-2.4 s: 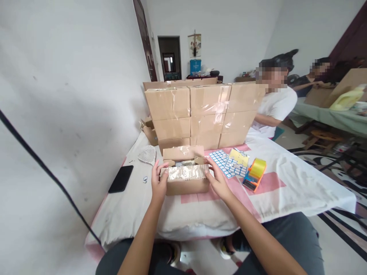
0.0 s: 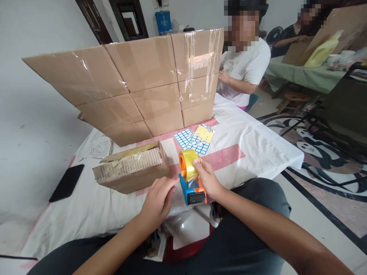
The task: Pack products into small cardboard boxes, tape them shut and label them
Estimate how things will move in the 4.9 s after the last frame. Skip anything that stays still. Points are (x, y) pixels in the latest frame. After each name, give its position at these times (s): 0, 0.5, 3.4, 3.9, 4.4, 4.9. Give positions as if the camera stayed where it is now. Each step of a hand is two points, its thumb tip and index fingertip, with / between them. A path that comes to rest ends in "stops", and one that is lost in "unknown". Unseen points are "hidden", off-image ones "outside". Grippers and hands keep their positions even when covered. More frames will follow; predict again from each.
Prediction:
orange and blue tape dispenser with yellow roll: (192, 176) (193, 175) (198, 166) (195, 168) (193, 172) (189, 177)
left hand: (173, 188)/(180, 180) (192, 198)/(195, 192) unknown
right hand: (193, 158)/(190, 165) (194, 157)/(188, 160) (199, 152)/(198, 149) (197, 161)/(198, 152) (194, 161)/(195, 158) (188, 163)/(188, 164)

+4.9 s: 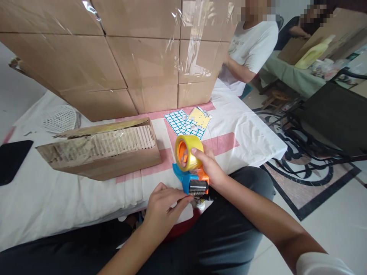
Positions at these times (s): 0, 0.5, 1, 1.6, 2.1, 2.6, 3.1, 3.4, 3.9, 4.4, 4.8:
small cardboard box with taped flaps: (102, 150) (102, 150) (102, 150) (102, 150) (102, 150) (102, 150) (108, 156) (106, 155) (110, 153) stops
orange and blue tape dispenser with yellow roll: (191, 165) (187, 164) (203, 146) (218, 130) stops
strip of clear tape: hidden hidden (176, 179) (163, 167) (155, 193) (116, 249) (129, 125) (126, 134) (121, 144) stops
small white label sticker: hidden hidden hidden hidden hidden hidden hidden hidden hidden (186, 123) (172, 140)
left hand: (190, 196)/(190, 199) (183, 192)/(185, 191) (172, 180)/(172, 184) (157, 175)/(157, 176) (139, 205)/(147, 200) (101, 174)/(91, 155) (118, 165)/(116, 140) (120, 163)/(128, 141) (120, 165)/(136, 147) (124, 165)/(135, 146) (127, 170)/(135, 154)

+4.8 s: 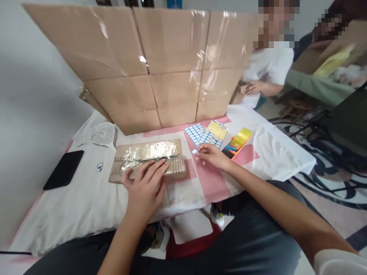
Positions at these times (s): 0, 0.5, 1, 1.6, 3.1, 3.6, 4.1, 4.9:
small cardboard box with taped flaps: (148, 162) (154, 162) (154, 162) (153, 162) (168, 120) (252, 121) (248, 111) (248, 111)
strip of clear tape: (153, 157) (153, 157) (153, 157) (153, 157) (184, 110) (269, 108) hidden hidden
small white label sticker: (196, 152) (194, 165) (190, 174) (189, 167) (228, 134) (276, 128) (262, 115) hidden
right hand: (194, 152)/(198, 153) (191, 164)/(195, 170) (185, 170)/(188, 174) (185, 166)/(191, 171) (222, 138)/(222, 118) unknown

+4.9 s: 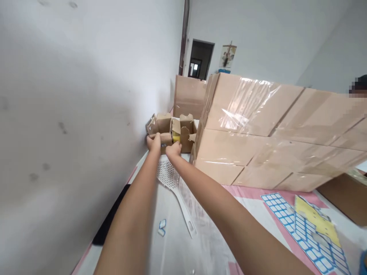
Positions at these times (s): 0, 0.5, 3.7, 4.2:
small cardboard box with torn corrugated flaps: (172, 134) (172, 134) outside outside
yellow product carton: (176, 137) (177, 132) outside outside
left hand: (159, 132)/(156, 133) (160, 133)/(156, 133) (272, 244)/(263, 250) outside/(264, 237)

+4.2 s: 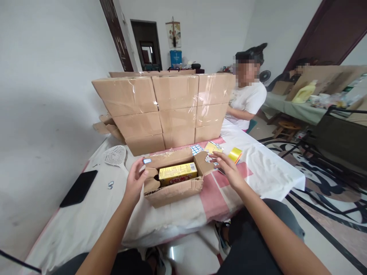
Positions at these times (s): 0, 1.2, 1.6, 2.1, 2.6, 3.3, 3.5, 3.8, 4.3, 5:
orange and blue tape dispenser with yellow roll: (232, 159) (232, 159) (232, 159) (232, 159) (232, 159) (232, 159) (232, 159) (232, 159) (229, 162) (228, 173)
small cardboard box with torn corrugated flaps: (175, 178) (167, 185) (168, 182) (169, 185) (172, 186) (172, 184) (171, 185) (170, 187) (170, 186) (171, 183)
left hand: (147, 169)/(141, 159) (139, 165)/(127, 160) (147, 167)/(144, 159) (147, 178)/(153, 170) unknown
right hand: (217, 157)/(212, 151) (192, 178)/(189, 164) (192, 175)/(189, 164) (199, 181)/(188, 165) (192, 178)/(189, 166) (192, 172)/(191, 162) (191, 178)/(191, 164) (207, 171)/(208, 155) (234, 155)/(233, 156) (232, 164)/(227, 162)

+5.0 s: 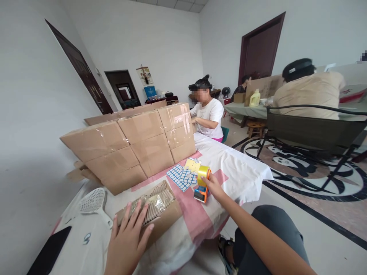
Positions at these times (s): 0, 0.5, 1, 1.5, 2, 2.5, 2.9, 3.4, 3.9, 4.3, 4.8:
orange and blue tape dispenser with yellow roll: (202, 184) (201, 188) (199, 190) (186, 211) (189, 227) (200, 190) (204, 189) (206, 190) (205, 192) (204, 189) (206, 183)
small cardboard box with torn corrugated flaps: (150, 212) (150, 213) (149, 213) (142, 218) stops
left hand: (148, 224)/(147, 205) (150, 225)/(148, 204) (153, 230)/(155, 211) (183, 243)/(176, 221) (186, 238)/(176, 213) (205, 213)/(192, 198) (206, 213)/(206, 199) (206, 209)/(209, 200) (207, 207)/(210, 205) (202, 204)/(203, 199) (203, 202)/(208, 213)
right hand: (201, 175)/(199, 174) (199, 180)/(197, 180) (197, 183)/(195, 182) (186, 217)/(183, 212) (184, 223)/(177, 222) (203, 173)/(198, 181) (205, 168)/(200, 175) (205, 166)/(199, 178) (204, 166)/(199, 181) (206, 164)/(199, 175) (210, 163)/(203, 171)

